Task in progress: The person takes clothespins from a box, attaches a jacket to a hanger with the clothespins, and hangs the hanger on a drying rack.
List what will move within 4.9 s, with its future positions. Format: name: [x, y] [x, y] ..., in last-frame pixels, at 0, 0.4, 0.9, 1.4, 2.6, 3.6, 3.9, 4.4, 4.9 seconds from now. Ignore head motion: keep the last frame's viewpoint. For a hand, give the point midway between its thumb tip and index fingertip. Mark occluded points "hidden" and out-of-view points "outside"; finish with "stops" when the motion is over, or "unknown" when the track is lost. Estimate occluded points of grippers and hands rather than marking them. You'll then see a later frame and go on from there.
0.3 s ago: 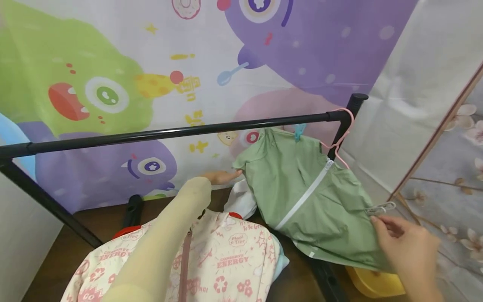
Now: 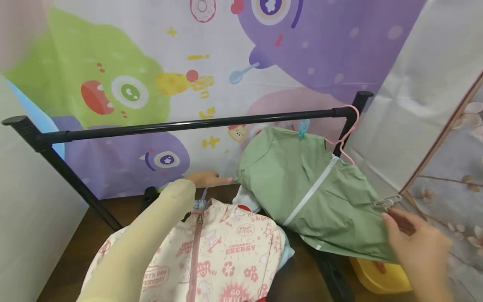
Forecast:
cream jacket with pink print: [198, 256] [198, 256] [198, 256] [198, 256] [195, 262] [194, 257] [195, 259] [193, 263] [192, 264]
lavender hanger: [203, 199] [203, 199] [203, 199] [203, 199] [202, 196] [198, 186] [196, 193] [197, 196] [199, 197]
left hand: [224, 176] [205, 188] [168, 217] [146, 222] [145, 227] [132, 222] [127, 228] stops
right hand: [378, 209] [377, 206] [314, 201] [277, 203] [251, 212] [253, 212] [255, 215] [255, 221] [257, 221]

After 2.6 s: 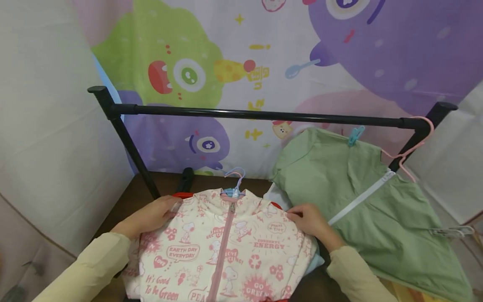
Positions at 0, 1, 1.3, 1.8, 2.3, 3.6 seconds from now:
lavender hanger: [237, 186] [235, 176] [233, 183] [233, 185] [235, 187] [230, 185]
left hand: [182, 205] [172, 198] [168, 203] [167, 206] stops
right hand: [283, 212] [287, 212] [289, 215] [289, 221] [291, 222] [337, 244]

